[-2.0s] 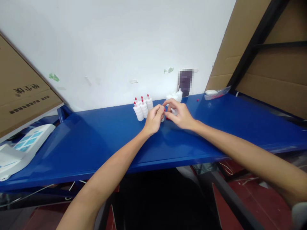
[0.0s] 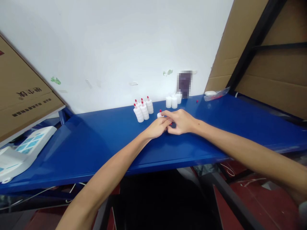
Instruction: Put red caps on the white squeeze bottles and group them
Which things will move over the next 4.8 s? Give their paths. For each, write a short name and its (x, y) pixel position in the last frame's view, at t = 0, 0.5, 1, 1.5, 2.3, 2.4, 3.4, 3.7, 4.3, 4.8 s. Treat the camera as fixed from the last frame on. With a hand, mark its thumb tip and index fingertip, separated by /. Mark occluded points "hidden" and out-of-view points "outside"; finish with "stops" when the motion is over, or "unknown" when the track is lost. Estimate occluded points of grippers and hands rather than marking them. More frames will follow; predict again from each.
white squeeze bottle: (160, 117) (171, 108) (162, 116) (161, 116) (161, 113) (162, 113) (169, 108) (167, 111) hidden hidden
white nozzle lid with red tip: (160, 112) (166, 108) (165, 110) (161, 110) (161, 109) (161, 109) (164, 108) (165, 110) hidden hidden
left hand: (175, 119)/(168, 128) (168, 109)/(166, 115) (163, 108)/(164, 108) (157, 108)/(161, 108) (169, 115)/(171, 113) (168, 115)/(171, 112) (164, 110)/(165, 109) (165, 113)/(165, 108) (167, 115)/(169, 111) (168, 115)/(170, 107)
right hand: (169, 127)/(162, 118) (169, 114)/(165, 105) (163, 116)/(161, 109) (160, 115)/(159, 109) (168, 120)/(164, 111) (169, 120)/(164, 111) (166, 113)/(164, 107) (164, 115)/(163, 110) (166, 113)/(166, 116) (166, 110)/(165, 114)

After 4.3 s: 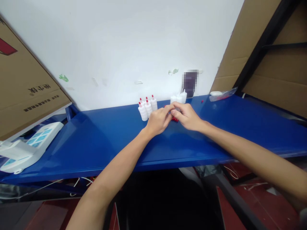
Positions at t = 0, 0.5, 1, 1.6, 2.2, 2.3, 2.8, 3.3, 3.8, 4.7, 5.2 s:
white nozzle lid with red tip: hidden hidden (164, 108) (166, 104) (165, 105) (164, 104) (167, 105) (166, 102) hidden hidden hidden
left hand: (171, 113)/(174, 109) (173, 114)/(174, 106) (170, 113)/(166, 105) (177, 123)/(173, 129) (174, 118)/(173, 123) (173, 116)/(173, 116) (166, 115)/(164, 112) (166, 115)/(164, 112) (167, 113)/(169, 117) (169, 112)/(172, 106) (168, 113)/(171, 110)
right hand: (171, 111)/(170, 114) (171, 108)/(169, 112) (175, 101)/(171, 100) (165, 105)/(160, 105) (165, 105)/(161, 104) (175, 99)/(169, 99) (188, 98)/(185, 95) (177, 100)/(172, 99) (163, 104)/(162, 101) (166, 98)/(168, 95) (164, 100)/(166, 97)

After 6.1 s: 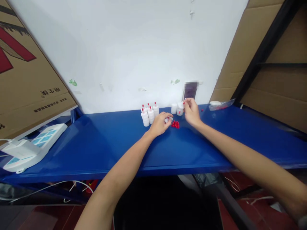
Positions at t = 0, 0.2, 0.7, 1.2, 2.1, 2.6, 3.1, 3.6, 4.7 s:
white squeeze bottle: (168, 119) (169, 118) (174, 116) (176, 115) (179, 115) (174, 112) (171, 113) stops
white nozzle lid with red tip: (181, 105) (180, 109) (183, 106) (188, 109) (181, 109) (178, 108) (175, 109) stops
left hand: (171, 119)/(174, 118) (171, 118)/(174, 115) (175, 116)/(180, 113) (176, 119)/(182, 117) (174, 119)/(184, 112) (169, 115)/(176, 108) (168, 114)/(173, 108) stops
right hand: (184, 103)/(184, 104) (182, 105)/(181, 105) (181, 104)/(181, 103) (182, 101)/(183, 105) (176, 109)/(179, 110) (180, 110)/(180, 106) (179, 103)/(178, 102) (176, 105)/(176, 105) (176, 105)/(175, 103)

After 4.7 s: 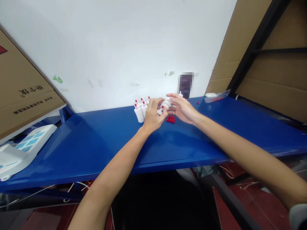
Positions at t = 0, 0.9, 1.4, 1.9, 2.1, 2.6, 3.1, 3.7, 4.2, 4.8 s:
white nozzle lid with red tip: (167, 102) (168, 100) (166, 104) (164, 106) (164, 106) (167, 104) (169, 100) (166, 102) (165, 104) (160, 100)
left hand: (166, 108)/(165, 102) (167, 107)/(164, 99) (162, 107)/(163, 99) (156, 109)/(160, 106) (157, 109)/(161, 106) (163, 107)/(162, 102) (148, 97)/(153, 97) (150, 98)/(158, 102) (144, 98)/(154, 101) (187, 127)/(177, 132)
right hand: (169, 99)/(168, 96) (166, 107)/(167, 96) (164, 110)/(164, 99) (162, 111)/(162, 103) (162, 111)/(162, 103) (162, 113)/(163, 101) (161, 110)/(168, 91) (159, 116)/(161, 96) (159, 116)/(163, 95) (162, 113)/(155, 97)

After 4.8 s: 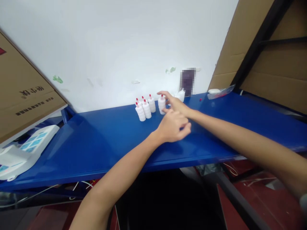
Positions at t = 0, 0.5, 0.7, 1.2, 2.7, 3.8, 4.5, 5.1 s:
white squeeze bottle: (162, 105) (154, 108) (153, 108) (155, 106) stops
white nozzle lid with red tip: (162, 98) (154, 101) stops
left hand: (190, 125)/(180, 130) (185, 117)/(177, 127) (188, 124)/(179, 130) (171, 107)/(171, 114) (170, 120)/(170, 118) (173, 123)/(172, 121) (171, 121)/(173, 121) (174, 120)/(169, 121)
right hand: (164, 111)/(157, 94) (154, 113)/(153, 100) (155, 113)/(153, 101) (178, 91)/(175, 91) (177, 99)/(175, 97) (177, 99)/(175, 97) (178, 99)/(176, 98) (180, 98)/(178, 95)

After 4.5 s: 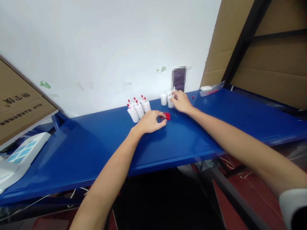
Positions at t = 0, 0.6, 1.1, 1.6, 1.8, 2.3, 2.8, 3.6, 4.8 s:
white squeeze bottle: (171, 102) (173, 103) (173, 103) (172, 102) (171, 101) (167, 100) (163, 105) (160, 109) (153, 120)
left hand: (165, 121)/(166, 121) (168, 119)/(163, 121) (172, 124)/(164, 124) (171, 123)/(165, 125) (170, 123)/(164, 125) (168, 116)/(160, 122) (157, 103)/(152, 113) (158, 103)/(154, 114) (152, 118)/(145, 127)
right hand: (171, 98)/(169, 97) (173, 97)/(171, 94) (172, 97)/(171, 95) (169, 99)/(169, 100) (167, 101)/(167, 101) (164, 100)/(163, 101) (161, 105)/(161, 106) (158, 112)/(152, 105) (152, 123)/(150, 124)

